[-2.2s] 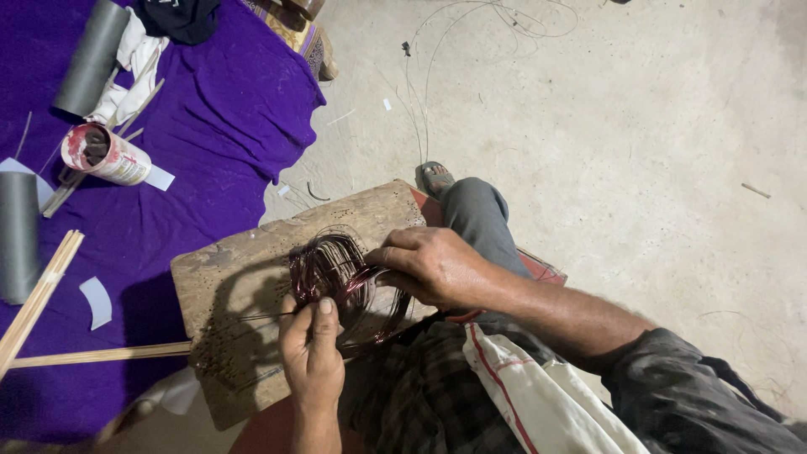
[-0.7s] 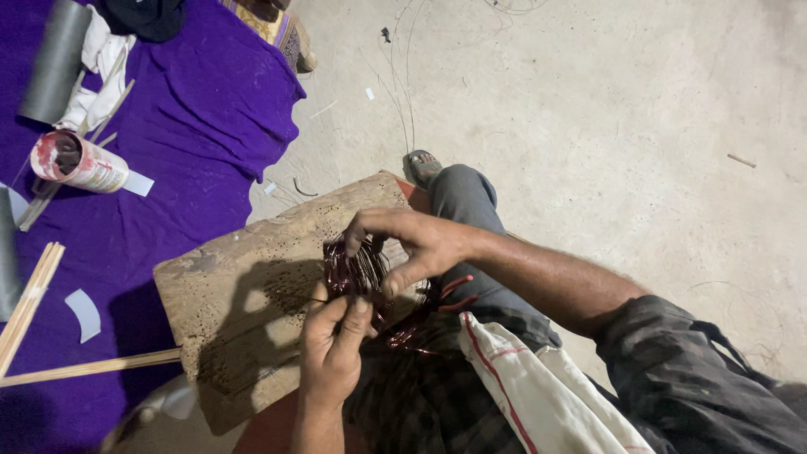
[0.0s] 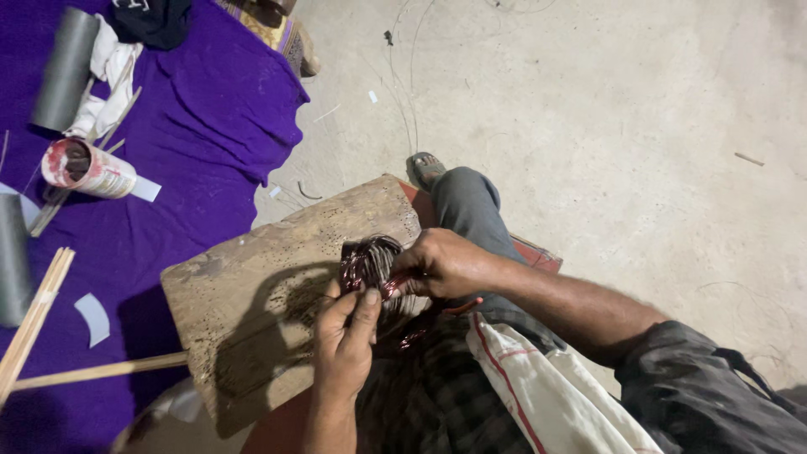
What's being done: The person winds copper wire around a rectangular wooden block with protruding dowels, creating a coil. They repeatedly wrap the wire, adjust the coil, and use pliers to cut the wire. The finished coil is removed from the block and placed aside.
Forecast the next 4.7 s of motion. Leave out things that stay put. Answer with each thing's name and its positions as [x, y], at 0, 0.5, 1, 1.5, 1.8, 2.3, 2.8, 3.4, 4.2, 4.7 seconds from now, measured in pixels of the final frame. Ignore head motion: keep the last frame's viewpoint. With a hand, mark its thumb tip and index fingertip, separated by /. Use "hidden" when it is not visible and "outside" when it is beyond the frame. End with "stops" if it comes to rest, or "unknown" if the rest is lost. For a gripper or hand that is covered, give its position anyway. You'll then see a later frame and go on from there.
copper wire coil: [381, 288] [384, 285] [361, 283] [371, 284] [380, 287] [372, 292] [361, 282] [402, 289] [350, 306] [355, 289]
left hand: [370, 296]/[381, 312] [381, 286]/[388, 295] [345, 290]/[363, 301] [377, 295]/[382, 297] [377, 292]/[386, 297] [372, 293]/[379, 303] [366, 294]/[369, 296] [428, 324]/[392, 295] [361, 323]/[298, 304] [352, 333]/[298, 318]
right hand: [391, 298]/[391, 285] [394, 267]/[384, 254] [386, 342]/[392, 330] [399, 327]/[383, 280] [404, 288]/[396, 276] [386, 284]/[379, 275] [405, 316]/[388, 277] [416, 268]/[386, 245] [356, 271]/[345, 231] [371, 239]/[373, 239]

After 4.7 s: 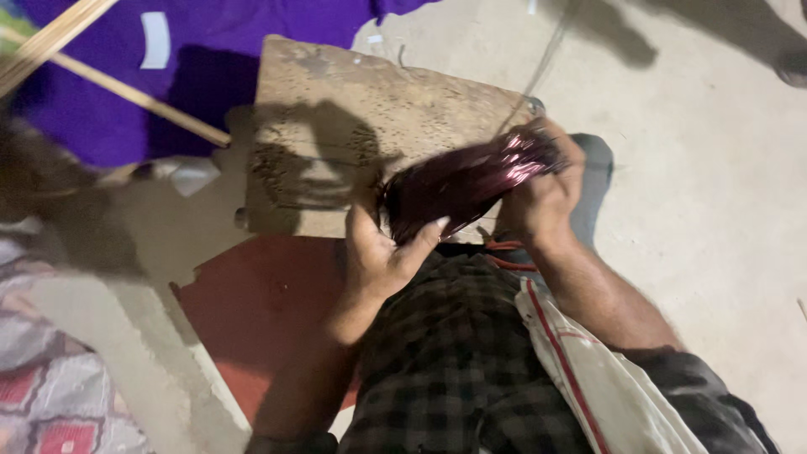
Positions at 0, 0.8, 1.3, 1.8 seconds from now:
copper wire coil: [467, 183] [154, 296] [273, 323] [280, 329]
left hand: [438, 220]/[399, 169] [142, 336]/[173, 347] [263, 338]/[271, 333] [281, 333]/[284, 346]
right hand: [517, 148]/[510, 149] [427, 212]/[423, 179] [455, 199]/[462, 181] [490, 164]/[499, 132]

